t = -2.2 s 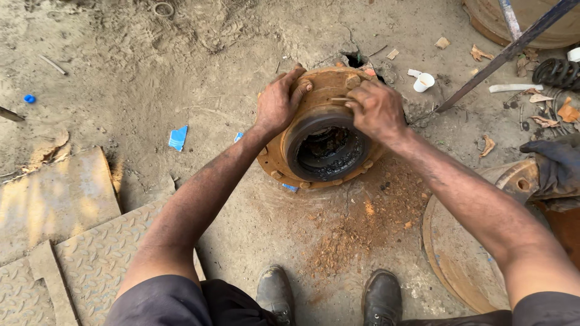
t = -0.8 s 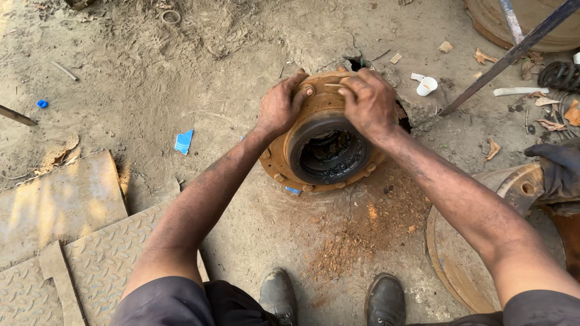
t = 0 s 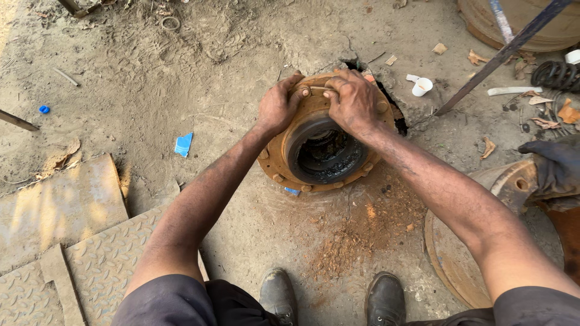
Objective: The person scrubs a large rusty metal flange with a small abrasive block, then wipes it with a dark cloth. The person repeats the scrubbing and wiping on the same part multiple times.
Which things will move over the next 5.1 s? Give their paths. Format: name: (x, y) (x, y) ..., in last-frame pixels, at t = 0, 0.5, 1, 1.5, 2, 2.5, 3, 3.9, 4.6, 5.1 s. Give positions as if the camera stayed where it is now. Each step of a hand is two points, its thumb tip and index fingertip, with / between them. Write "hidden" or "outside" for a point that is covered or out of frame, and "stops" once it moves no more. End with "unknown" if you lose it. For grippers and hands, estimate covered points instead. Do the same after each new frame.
small brown abrasive block: (321, 89) (321, 89) (345, 87) (341, 84) (330, 88) (334, 89) (320, 92) (313, 92) (346, 87) (340, 86)
right hand: (329, 92)/(331, 84) (332, 91)/(334, 89) (354, 88)/(356, 86) (349, 81)/(346, 82) (338, 90)/(338, 83) (345, 92)/(343, 84) (327, 95)/(326, 87) (322, 95)/(325, 89) (346, 89)/(352, 82) (339, 90)/(344, 80)

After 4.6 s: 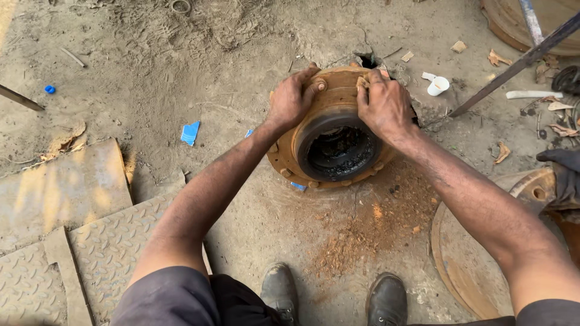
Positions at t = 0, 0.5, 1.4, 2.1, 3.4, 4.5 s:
small brown abrasive block: (362, 83) (356, 81) (359, 84) (383, 91) (391, 99) (405, 123)
right hand: (362, 86)/(369, 78) (355, 86)/(361, 75) (361, 88)/(365, 75) (386, 92)/(389, 91) (387, 100)/(391, 98) (402, 124)/(404, 128)

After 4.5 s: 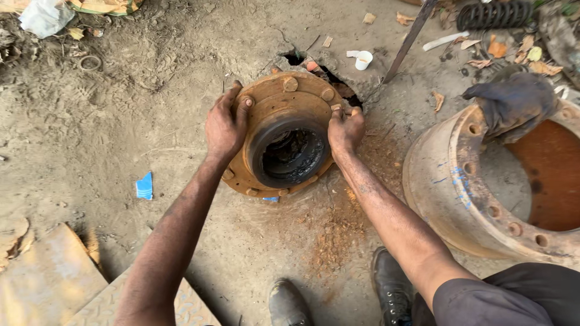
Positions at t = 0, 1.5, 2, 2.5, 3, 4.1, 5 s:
small brown abrasive block: (338, 108) (352, 145) (343, 136) (342, 150) (342, 142) (250, 108) (256, 98)
left hand: (249, 100)/(237, 88) (251, 100)/(238, 87) (253, 99)/(239, 87) (255, 99)/(242, 87) (251, 96)/(241, 82) (217, 81)/(238, 94) (215, 84)/(236, 93)
right hand: (336, 109)/(339, 112) (353, 142)/(352, 144) (348, 135)/(347, 132) (342, 147)/(341, 154) (343, 138)/(342, 150) (253, 113)/(252, 105) (259, 103)/(258, 101)

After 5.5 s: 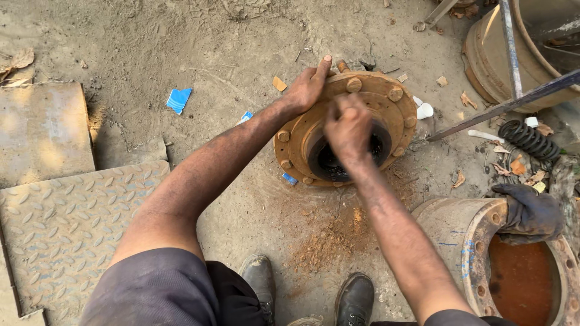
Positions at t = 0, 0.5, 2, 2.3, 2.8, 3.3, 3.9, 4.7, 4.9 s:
small brown abrasive block: (335, 106) (322, 109) (381, 113) (388, 125) (391, 122) (351, 109) (385, 117) (356, 106) (375, 106)
left hand: (328, 56)/(329, 76) (329, 57)/(328, 76) (355, 85)/(341, 77) (360, 86)/(340, 80) (361, 87)/(338, 81) (364, 90)/(340, 85) (364, 89)/(340, 85) (360, 86)/(338, 83) (362, 86)/(341, 81)
right hand: (335, 104)/(337, 100) (325, 115)/(328, 101) (379, 117)/(378, 114) (392, 135)/(394, 128) (396, 127)/(399, 122) (357, 113)/(358, 105) (393, 121)/(393, 113) (362, 110)/(363, 102) (376, 112)/(378, 105)

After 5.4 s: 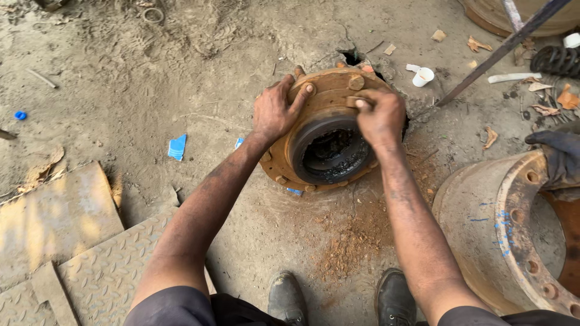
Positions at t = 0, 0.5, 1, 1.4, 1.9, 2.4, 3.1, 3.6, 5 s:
small brown abrasive block: (354, 101) (328, 105) (379, 125) (379, 121) (359, 175) (315, 192) (270, 160) (275, 155) (284, 158)
left hand: (313, 89)/(295, 89) (313, 88)/(295, 88) (309, 89)/(291, 98) (313, 87)/(294, 96) (312, 89)/(296, 87) (310, 86)/(294, 79) (309, 83)/(296, 72) (311, 83)/(296, 68) (310, 85)/(297, 78)
right hand: (359, 101)/(356, 97) (335, 105)/(334, 98) (386, 126)/(386, 121) (383, 125)/(386, 119) (357, 172)/(358, 166) (320, 184)/(319, 184) (278, 162)/(273, 156) (278, 147)/(275, 143) (280, 157)/(279, 155)

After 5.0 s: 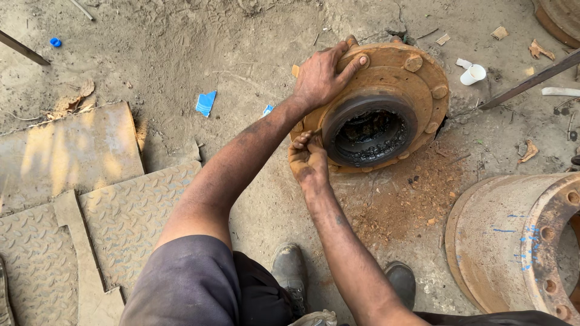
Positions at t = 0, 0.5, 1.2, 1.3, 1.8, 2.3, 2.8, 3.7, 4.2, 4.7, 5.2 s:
small brown abrasive block: (314, 134) (314, 139) (314, 148) (312, 139) (316, 154) (330, 169) (375, 174) (412, 62) (406, 62) (393, 75) hidden
left hand: (363, 62)/(348, 53) (365, 62)/(349, 52) (366, 61)/(350, 49) (366, 61)/(350, 53) (368, 61)/(352, 42) (362, 65)/(346, 56) (367, 67)/(341, 73) (375, 48)/(369, 51) (378, 47)/(369, 51) (366, 56)/(360, 54) (329, 75)/(324, 72)
right hand: (311, 132)/(311, 130) (310, 134)/(310, 132) (312, 145)/(311, 145) (312, 142)/(309, 142) (318, 158)/(315, 156) (334, 168)/(326, 171) (375, 175)/(369, 176) (422, 68)/(420, 55) (419, 77)/(420, 74) (392, 82)/(399, 80) (372, 96)/(370, 87)

